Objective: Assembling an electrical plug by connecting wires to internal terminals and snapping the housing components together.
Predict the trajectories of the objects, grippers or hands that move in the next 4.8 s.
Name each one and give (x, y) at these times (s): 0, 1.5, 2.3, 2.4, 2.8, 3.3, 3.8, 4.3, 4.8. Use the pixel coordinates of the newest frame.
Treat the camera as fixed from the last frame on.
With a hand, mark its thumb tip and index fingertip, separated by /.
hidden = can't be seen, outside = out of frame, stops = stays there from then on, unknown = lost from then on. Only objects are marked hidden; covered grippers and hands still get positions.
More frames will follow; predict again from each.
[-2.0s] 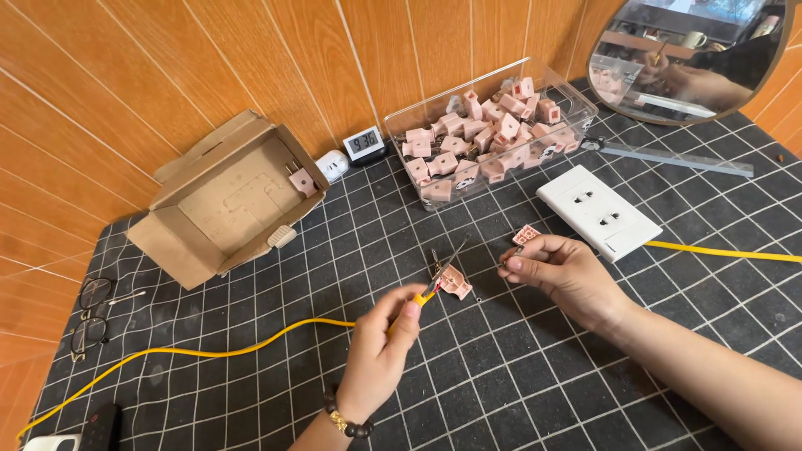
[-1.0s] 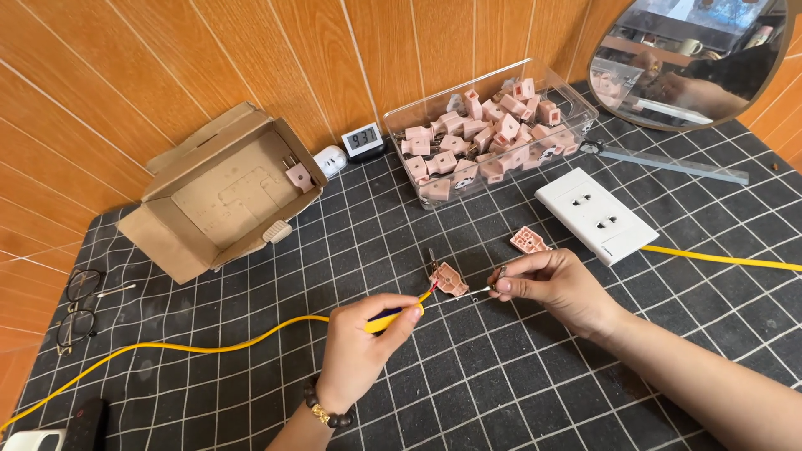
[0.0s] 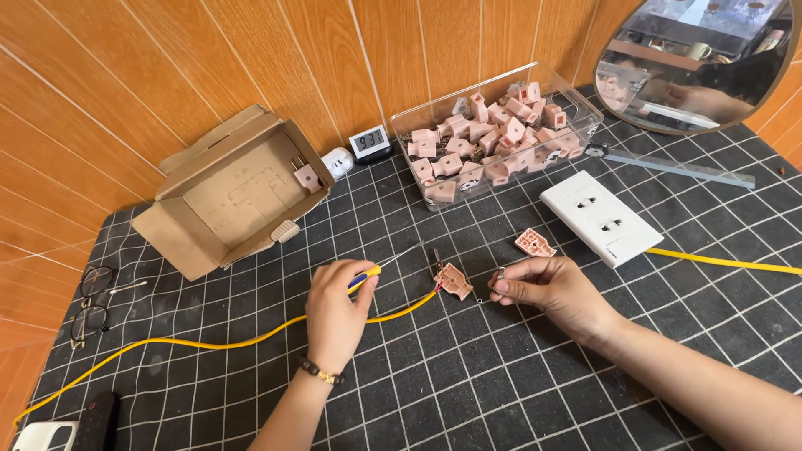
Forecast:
yellow and blue screwdriver: (371, 273) (372, 279) (372, 279) (372, 279) (372, 279) (372, 279) (372, 279) (383, 269) (404, 319)
yellow electrical cable: (247, 342) (262, 358) (263, 370) (264, 370) (263, 367) (267, 366) stops
metal plug prong terminal: (496, 281) (491, 288) (489, 290) (490, 289) (490, 290) (494, 288) (491, 295) stops
left hand: (375, 279)/(374, 266) (448, 335)/(460, 320) (448, 331)/(455, 318) (448, 332)/(455, 320) (450, 334)/(458, 323) (444, 329)/(451, 315) (446, 331)/(444, 312) (365, 282)/(374, 265) (402, 318)/(405, 315)
right hand: (498, 289)/(495, 280) (496, 297)/(490, 291) (495, 297)/(488, 292) (497, 294)/(487, 290) (497, 291)/(484, 288) (497, 290)/(490, 292) (498, 302)/(483, 292) (494, 302)/(480, 292) (496, 307)/(484, 298)

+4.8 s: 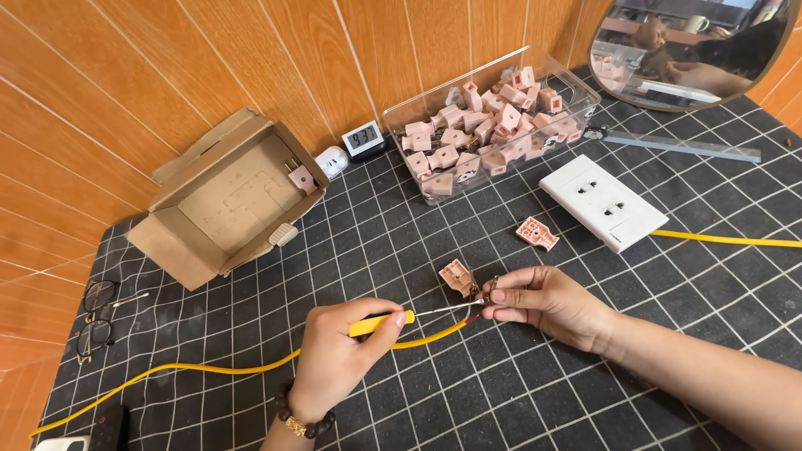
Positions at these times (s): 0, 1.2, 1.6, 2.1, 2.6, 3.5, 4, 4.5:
yellow and blue screwdriver: (403, 318) (414, 314) (420, 308) (372, 281) stops
yellow electrical cable: (266, 368) (272, 364) (266, 367) (266, 366) (264, 376) (261, 386) (263, 393) (263, 394)
pink plug housing base half: (536, 233) (536, 233) (536, 233) (536, 233) (529, 236) (496, 289) (486, 295) (486, 292)
metal plug prong terminal: (489, 292) (491, 289) (490, 286) (485, 291) (474, 291) (474, 284) (481, 289) (486, 288)
left hand: (402, 316)/(405, 314) (409, 325)/(416, 302) (414, 323)/(418, 304) (438, 329)/(434, 308) (457, 338)/(457, 330) (457, 338)/(464, 315) (451, 334)/(468, 315) (448, 334)/(468, 318)
right hand: (498, 299)/(486, 290) (499, 297)/(490, 289) (498, 297)/(489, 289) (492, 305)/(480, 297) (524, 252)/(517, 224) (491, 286)/(481, 275) (484, 308)/(464, 297) (479, 309)/(468, 305)

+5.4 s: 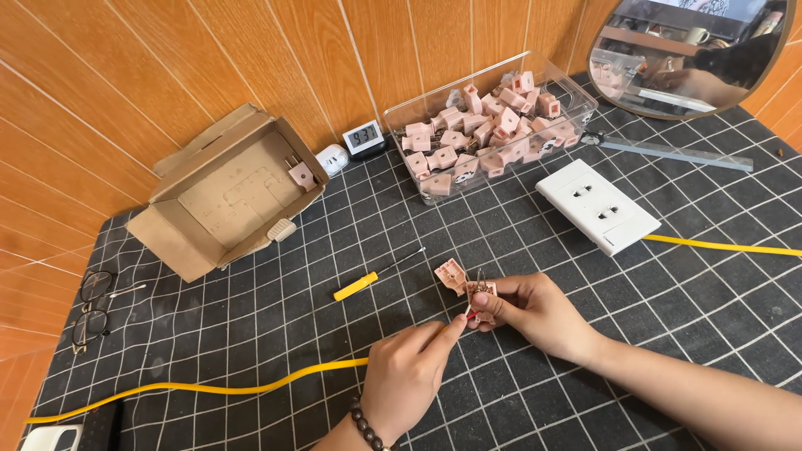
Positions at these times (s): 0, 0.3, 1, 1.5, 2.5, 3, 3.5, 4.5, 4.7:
pink plug housing base half: (482, 296) (481, 300) (484, 301) (470, 336) (482, 298) (480, 302) (474, 327) (479, 311) (481, 310)
pink plug housing cover half: (451, 276) (451, 276) (451, 276) (451, 276) (451, 276) (451, 276) (452, 280) (444, 306) (451, 303)
left hand: (447, 335)/(463, 317) (447, 336)/(462, 318) (466, 345)/(472, 328) (454, 325)/(459, 315) (458, 347)/(479, 328) (460, 339)/(464, 322) (459, 298)/(451, 276) (456, 328)/(455, 291) (464, 330)/(444, 309)
right hand: (475, 300)/(466, 317) (481, 292)/(463, 306) (482, 294)/(461, 300) (463, 337)/(450, 348) (477, 294)/(462, 299) (472, 301)/(463, 318) (463, 318)/(459, 337) (475, 303)/(466, 326) (474, 304)/(469, 325)

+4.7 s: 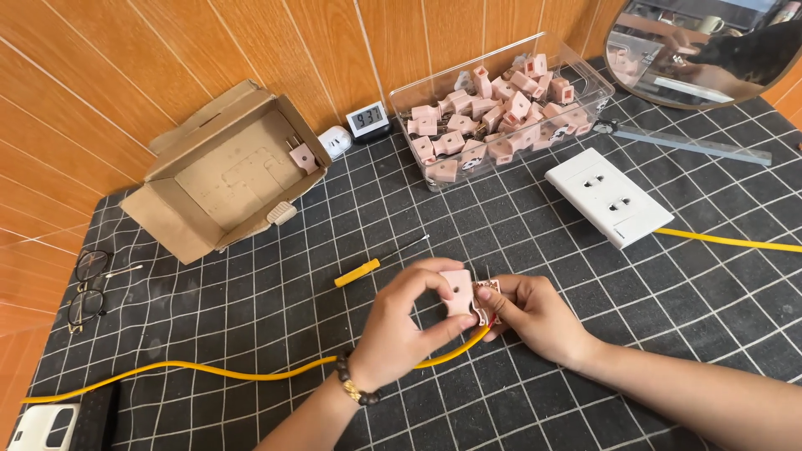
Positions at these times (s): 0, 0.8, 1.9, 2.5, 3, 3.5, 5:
pink plug housing base half: (486, 299) (491, 298) (491, 303) (491, 297) (489, 279) (497, 274) (476, 298)
pink plug housing cover half: (457, 292) (481, 298) (480, 304) (482, 295) (487, 277) (497, 274) (476, 294)
left hand: (469, 320)/(450, 298) (484, 319)/(487, 292) (484, 331)/(483, 299) (473, 323)/(481, 292) (474, 317)/(470, 282) (479, 328)/(482, 316) (436, 287)/(437, 282)
right hand: (479, 294)/(472, 315) (478, 300)/(461, 304) (474, 311)/(459, 311) (487, 307)/(460, 304) (478, 290)/(463, 286) (488, 277)/(470, 272) (467, 326)/(454, 299)

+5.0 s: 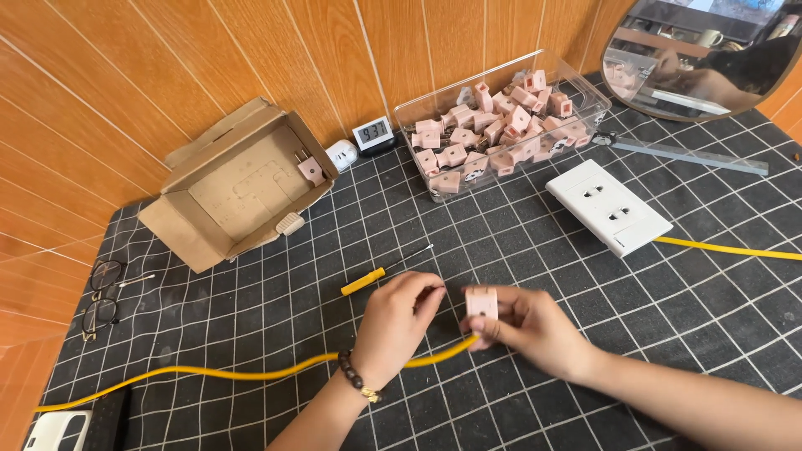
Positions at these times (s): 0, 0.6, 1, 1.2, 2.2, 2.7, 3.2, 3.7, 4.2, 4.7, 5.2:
yellow and blue screwdriver: (377, 274) (377, 274) (377, 274) (377, 274) (377, 274) (377, 274) (377, 274) (377, 274) (377, 272) (419, 278) (430, 295)
yellow electrical cable: (269, 376) (269, 367) (271, 367) (265, 363) (256, 375) (257, 371) (263, 366) (263, 367) (259, 365) (276, 353) (276, 349)
pink plug housing base half: (481, 304) (478, 302) (477, 309) (445, 285) (479, 314) (471, 303) (470, 300) (473, 303) (491, 276) (497, 259) (495, 258)
pink plug housing cover half: (481, 301) (481, 299) (481, 306) (448, 282) (480, 312) (471, 299) (470, 296) (473, 299) (492, 272) (498, 255) (498, 254)
left hand: (441, 294)/(443, 289) (473, 317)/(463, 293) (477, 318)/(477, 299) (449, 295)/(452, 274) (476, 321)/(474, 301) (469, 312)/(466, 293) (470, 311)/(464, 290) (471, 313)/(465, 290) (371, 288)/(380, 259) (422, 288)/(422, 269) (433, 298)/(431, 287)
right hand: (472, 332)/(459, 306) (473, 330)/(463, 279) (474, 339)/(464, 276) (480, 328)/(470, 287) (485, 305)/(477, 315) (477, 333)/(466, 304) (477, 324)/(468, 296) (474, 327)/(464, 305) (491, 299)/(484, 284) (494, 275)/(490, 270) (493, 274)/(489, 268)

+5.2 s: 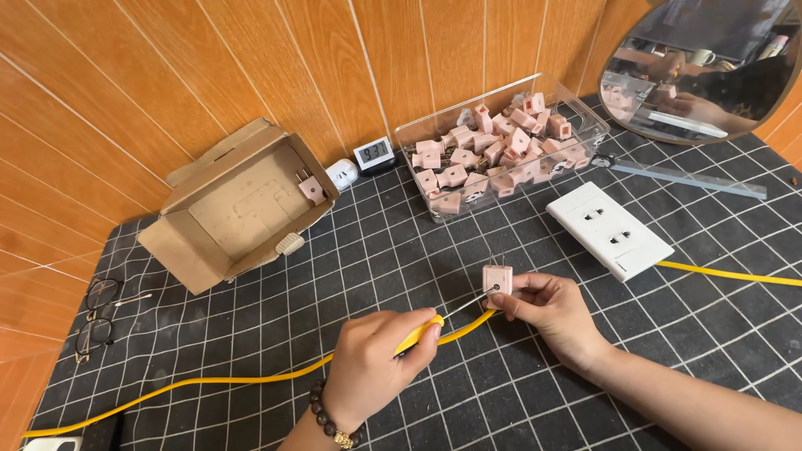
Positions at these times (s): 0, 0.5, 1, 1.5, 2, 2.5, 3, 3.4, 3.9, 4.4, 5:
yellow and blue screwdriver: (432, 324) (441, 330) (439, 326) (434, 324) (447, 328) (440, 309) (437, 327) (432, 326) (449, 332) (440, 318) (430, 329)
left hand: (435, 327)/(433, 316) (446, 340)/(451, 329) (447, 344)/(444, 332) (446, 340)/(434, 324) (454, 344)/(450, 325) (437, 331)/(435, 317) (435, 327)/(430, 327) (422, 321)/(427, 326) (454, 347)/(459, 333) (428, 325)/(441, 311) (439, 329)/(449, 332)
right hand: (495, 298)/(491, 292) (491, 307)/(489, 292) (488, 307)/(487, 292) (488, 306)/(486, 291) (488, 307)/(485, 291) (495, 298)/(489, 287) (498, 301)/(492, 287) (499, 307)/(498, 283) (495, 303)/(497, 284) (499, 304)/(502, 290) (503, 307)/(509, 294)

